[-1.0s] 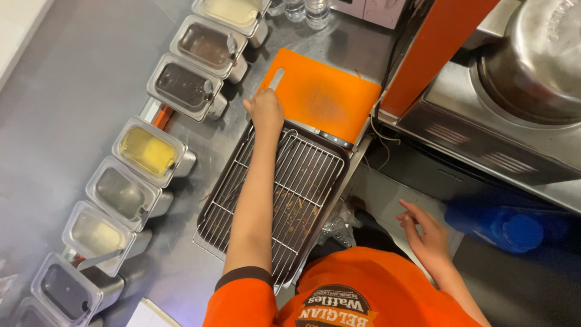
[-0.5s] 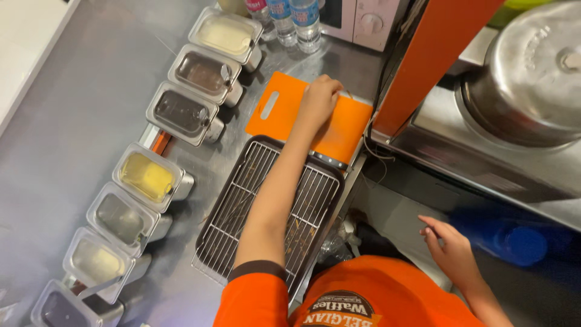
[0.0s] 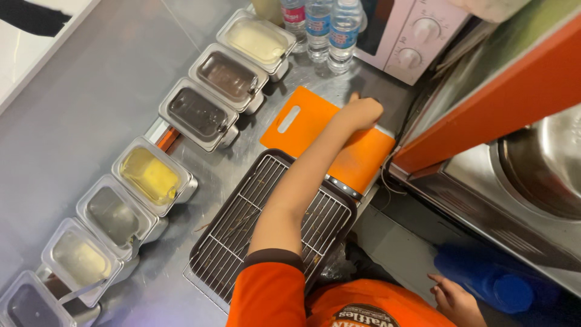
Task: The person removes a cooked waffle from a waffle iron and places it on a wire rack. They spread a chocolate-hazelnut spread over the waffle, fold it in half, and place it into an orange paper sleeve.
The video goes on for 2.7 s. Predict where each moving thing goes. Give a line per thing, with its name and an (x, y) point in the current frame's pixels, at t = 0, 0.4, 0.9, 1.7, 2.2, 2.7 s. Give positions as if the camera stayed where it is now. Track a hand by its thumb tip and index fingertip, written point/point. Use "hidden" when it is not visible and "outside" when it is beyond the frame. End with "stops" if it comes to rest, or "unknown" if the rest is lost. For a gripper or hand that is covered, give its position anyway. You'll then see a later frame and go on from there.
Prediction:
left hand: (373, 121)/(374, 121) (384, 128)/(390, 132) (347, 100)/(347, 101) (276, 111)/(274, 110) (277, 118)/(277, 114) outside
right hand: (433, 286)/(430, 272) (436, 280)/(430, 267) (432, 282)/(426, 269) (431, 276)/(425, 264) (433, 263)/(425, 253) (416, 320)/(410, 312)

